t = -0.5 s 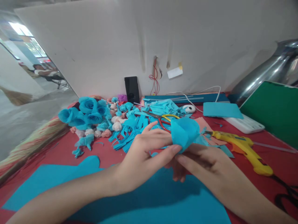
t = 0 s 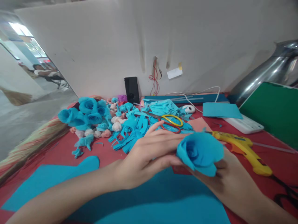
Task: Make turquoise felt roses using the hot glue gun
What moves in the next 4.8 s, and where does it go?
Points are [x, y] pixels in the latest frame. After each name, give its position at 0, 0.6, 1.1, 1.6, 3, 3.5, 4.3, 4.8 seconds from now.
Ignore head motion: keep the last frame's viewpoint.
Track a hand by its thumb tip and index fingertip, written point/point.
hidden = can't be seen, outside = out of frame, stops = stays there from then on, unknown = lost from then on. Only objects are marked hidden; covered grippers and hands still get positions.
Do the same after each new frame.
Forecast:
turquoise felt rose on a stem: [200, 153] [191, 143] [191, 143] [199, 162] [203, 170] [196, 162] [199, 154] [177, 146]
left hand: [182, 161]/[187, 163] [182, 158]/[179, 163] [178, 157]/[177, 165] [191, 175]/[194, 143] [188, 171]/[189, 158] [187, 168]/[186, 162] [176, 154]/[181, 137] [160, 178]/[162, 163]
right hand: [182, 159]/[180, 174] [177, 163]/[172, 170] [175, 161]/[167, 165] [183, 162]/[180, 172] [173, 157]/[165, 159] unknown

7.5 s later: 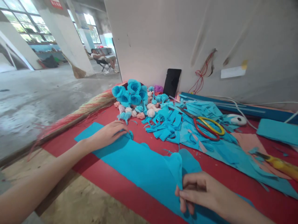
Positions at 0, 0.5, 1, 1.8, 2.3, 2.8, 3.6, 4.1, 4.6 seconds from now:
turquoise felt rose on a stem: [176, 169] [183, 165] [212, 161] outside outside outside [283, 136] [285, 143] [272, 141]
turquoise felt petal: [124, 137] [129, 129] [207, 142] [233, 132] [241, 148] [235, 153] [222, 133] [220, 133] [217, 133]
left hand: [127, 135]/[131, 130] [125, 114]/[127, 115] [260, 132]/[263, 112] [286, 146]/outside [289, 166]/outside [296, 175]/outside [288, 155]/outside [288, 163]/[289, 182] [268, 154]/[274, 176]
right hand: [175, 193]/[182, 203] [179, 189]/[181, 195] unknown

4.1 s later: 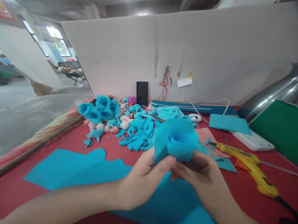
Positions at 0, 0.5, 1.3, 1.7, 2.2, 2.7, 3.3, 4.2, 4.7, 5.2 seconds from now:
turquoise felt rose on a stem: [180, 142] [176, 141] [177, 139] [176, 141] [177, 139] [176, 139] [173, 137] [166, 144] stops
turquoise felt petal: [165, 137] [164, 137] [176, 150] [178, 152] [179, 151] [178, 151] [178, 148] [182, 139] [180, 147] [181, 148]
left hand: [176, 157]/[181, 170] [172, 152]/[175, 168] [173, 158]/[183, 163] [175, 167]/[180, 171] [175, 160]/[179, 172] [172, 158]/[175, 180] [170, 155]/[171, 176] [176, 169]/[174, 119] [173, 164]/[172, 119] [172, 165]/[171, 119]
right hand: [166, 166]/[172, 166] [167, 160]/[168, 164] [178, 157]/[179, 169] [169, 169]/[177, 177] [169, 162]/[172, 171] [167, 177]/[170, 182] [170, 173]/[165, 170] [177, 156]/[173, 158] [186, 157]/[184, 161] [184, 162]/[182, 161]

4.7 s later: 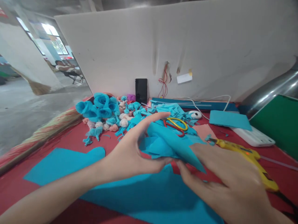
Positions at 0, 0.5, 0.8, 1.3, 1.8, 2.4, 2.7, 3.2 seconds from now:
turquoise felt rose on a stem: [163, 144] [165, 144] [166, 145] [166, 146] [164, 160] [157, 172] [156, 168] [154, 163]
turquoise felt petal: [179, 144] [181, 145] [182, 140] [181, 141] [173, 144] [172, 151] [171, 149] [169, 145]
left hand: [172, 162]/[171, 115] [172, 163]/[170, 115] [174, 164]/[174, 118] [174, 166]/[174, 115] [176, 178]/[170, 102] [154, 176]/[166, 166] unknown
right hand: [186, 154]/[184, 159] [184, 159]/[182, 158] [185, 160]/[184, 168] [186, 162]/[184, 161] [188, 154]/[196, 175] [197, 149]/[194, 155] [221, 165]/[227, 158] [276, 154]/[276, 151]

